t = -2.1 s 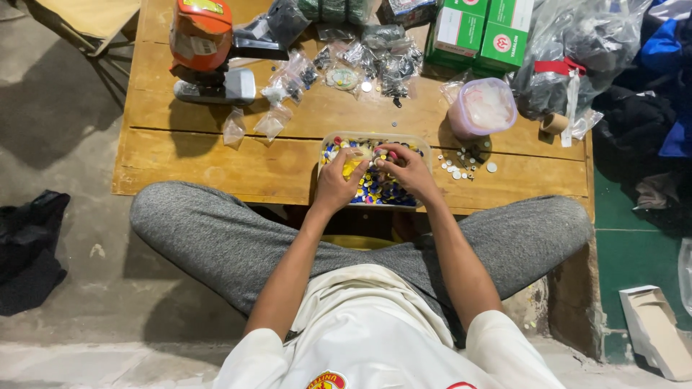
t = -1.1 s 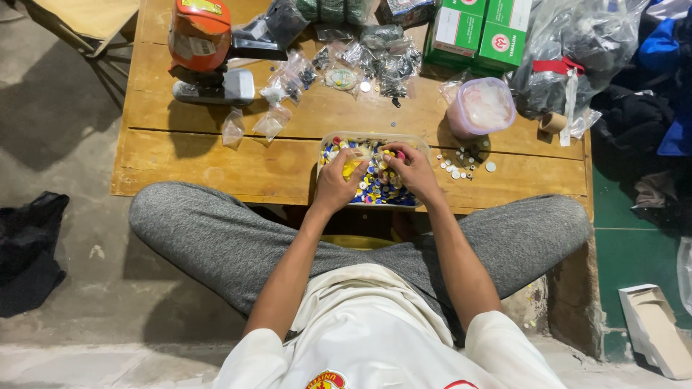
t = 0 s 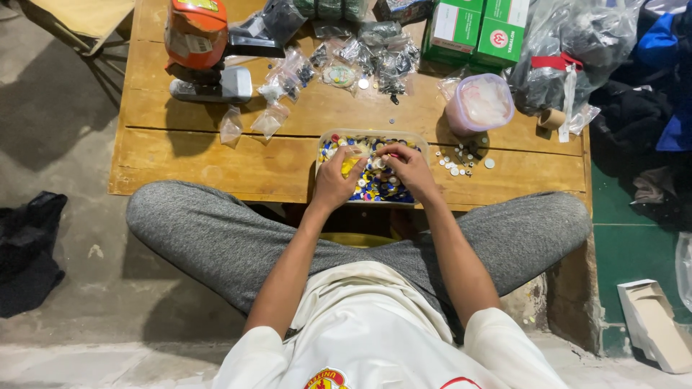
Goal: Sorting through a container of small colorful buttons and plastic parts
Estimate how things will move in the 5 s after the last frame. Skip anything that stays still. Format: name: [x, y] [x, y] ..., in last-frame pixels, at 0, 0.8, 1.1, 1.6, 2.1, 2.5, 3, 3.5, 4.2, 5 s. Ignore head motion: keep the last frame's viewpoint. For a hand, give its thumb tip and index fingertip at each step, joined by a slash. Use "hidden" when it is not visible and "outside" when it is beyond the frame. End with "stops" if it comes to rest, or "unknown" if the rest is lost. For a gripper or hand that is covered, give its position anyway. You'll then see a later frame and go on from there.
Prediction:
left hand: [368, 159]/[360, 151] [368, 160]/[361, 152] [368, 160]/[360, 152] [369, 159]/[362, 152] [373, 164]/[366, 156] [370, 178]/[369, 159] [369, 169]/[357, 148] [370, 167]/[353, 148] [365, 160]/[353, 154] [363, 159]/[352, 154]
right hand: [376, 162]/[371, 152] [386, 156]/[378, 146] [380, 161]/[374, 151] [379, 165]/[370, 157] [382, 159]/[375, 149] [373, 163]/[371, 156] [387, 163]/[382, 155] [375, 182]/[371, 156] [387, 153]/[379, 143] [394, 163]/[380, 144]

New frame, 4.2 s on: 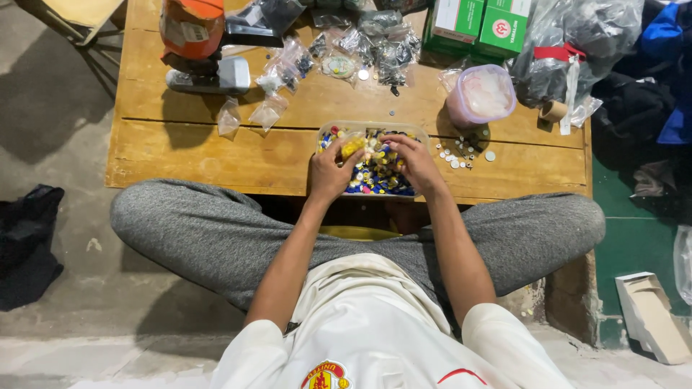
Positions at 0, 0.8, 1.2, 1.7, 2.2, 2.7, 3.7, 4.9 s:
small clear plastic bag of yellow buttons: [353, 146] [351, 146] [352, 155] [360, 165] [357, 167] [345, 152] [347, 151] [358, 161]
left hand: [364, 151]/[352, 145] [362, 150]/[351, 146] [371, 158]/[356, 141] [374, 174]/[368, 153] [369, 173]/[366, 161] [357, 145]/[352, 137] [359, 147]/[354, 141] [373, 165]/[366, 155]
right hand: [386, 144]/[379, 134] [393, 154]/[380, 135] [392, 160]/[378, 135] [374, 148]/[368, 123] [371, 150]/[364, 122] [368, 179]/[363, 155] [397, 150]/[385, 137] [382, 151]/[380, 145]

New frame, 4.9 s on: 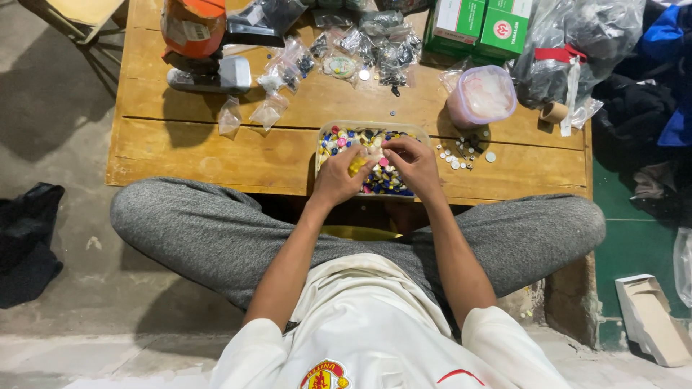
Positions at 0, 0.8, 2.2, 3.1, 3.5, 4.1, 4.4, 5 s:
small clear plastic bag of yellow buttons: [360, 161] [358, 152] [348, 149] [350, 151] [358, 160] [354, 155] [344, 149] [346, 150]
left hand: [375, 165]/[368, 155] [371, 160]/[360, 140] [365, 150]/[355, 143] [368, 152]/[356, 144] [374, 163]/[364, 153] [366, 160]/[360, 147] [354, 153]/[348, 141] [358, 154]/[351, 143]
right hand: [384, 151]/[382, 145] [369, 174]/[369, 153] [386, 157]/[384, 149] [379, 155]/[379, 151] [384, 146]/[380, 141] [381, 147]/[375, 139] [357, 175]/[352, 161] [378, 153]/[376, 139]

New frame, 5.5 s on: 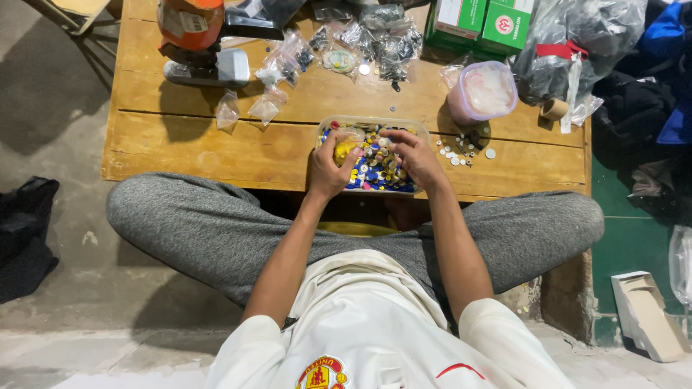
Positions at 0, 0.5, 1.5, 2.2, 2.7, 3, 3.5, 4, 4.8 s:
small clear plastic bag of yellow buttons: [347, 146] [347, 147] [359, 160] [348, 147] [348, 140] [346, 143] [361, 157] [356, 150] [355, 149]
left hand: [360, 150]/[352, 140] [360, 150]/[351, 142] [376, 165]/[369, 150] [367, 147]/[357, 138] [360, 146]/[345, 126] [359, 147]/[348, 128] [375, 165]/[372, 146] [372, 157]/[361, 140] [368, 156]/[361, 139]
right hand: [386, 149]/[379, 131] [372, 158]/[373, 131] [372, 144]/[373, 136] [387, 139]/[382, 129] [371, 170]/[368, 162] [370, 171]/[370, 166] [376, 146]/[372, 140] [377, 173]/[377, 160] [385, 152]/[379, 143]

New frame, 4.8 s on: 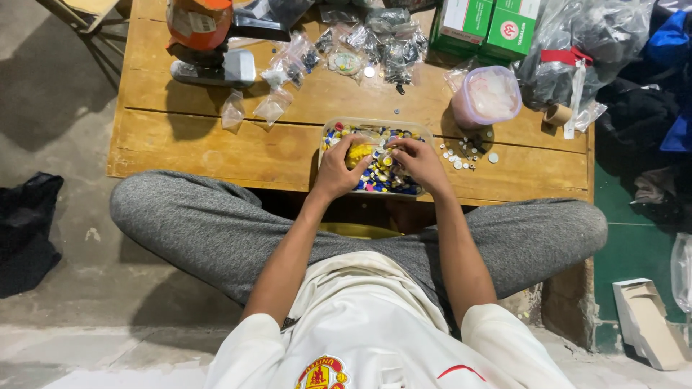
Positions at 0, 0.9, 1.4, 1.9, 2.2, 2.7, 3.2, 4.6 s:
left hand: [373, 157]/[366, 141] [371, 158]/[364, 142] [372, 158]/[366, 143] [374, 157]/[367, 141] [377, 160]/[371, 145] [377, 159]/[371, 146] [380, 164]/[374, 152] [371, 154]/[359, 133]
right hand: [390, 155]/[384, 145] [394, 149]/[390, 137] [387, 153]/[385, 140] [399, 143]/[393, 136] [395, 148]/[393, 139] [399, 144]/[399, 138] [388, 148]/[387, 141] [393, 149]/[389, 131]

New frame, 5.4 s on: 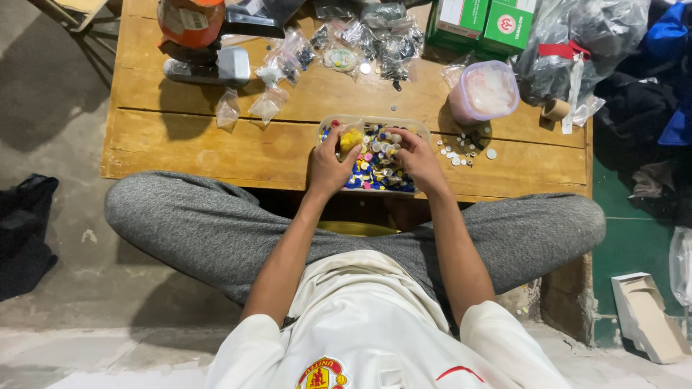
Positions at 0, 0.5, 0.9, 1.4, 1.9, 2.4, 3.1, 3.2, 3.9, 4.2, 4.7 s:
small clear plastic bag of yellow buttons: [350, 138] [349, 140] [346, 143] [347, 143] [348, 143] [359, 153] [360, 154] [357, 153] [355, 144] stops
left hand: [359, 148]/[347, 128] [358, 148]/[346, 129] [364, 143]/[348, 131] [363, 144]/[350, 133] [364, 143]/[351, 134] [375, 158]/[365, 145] [371, 155]/[368, 151] [370, 151]/[366, 150] [369, 153]/[355, 133] [365, 147]/[354, 135] [365, 149]/[355, 139]
right hand: [397, 158]/[386, 129] [389, 152]/[378, 137] [392, 149]/[382, 140] [383, 162]/[382, 155] [378, 168]/[378, 156] [384, 149]/[384, 138] [389, 149]/[385, 139] [372, 160]/[376, 144] [393, 138]/[385, 131] [387, 142]/[385, 131] [378, 155]/[378, 138]

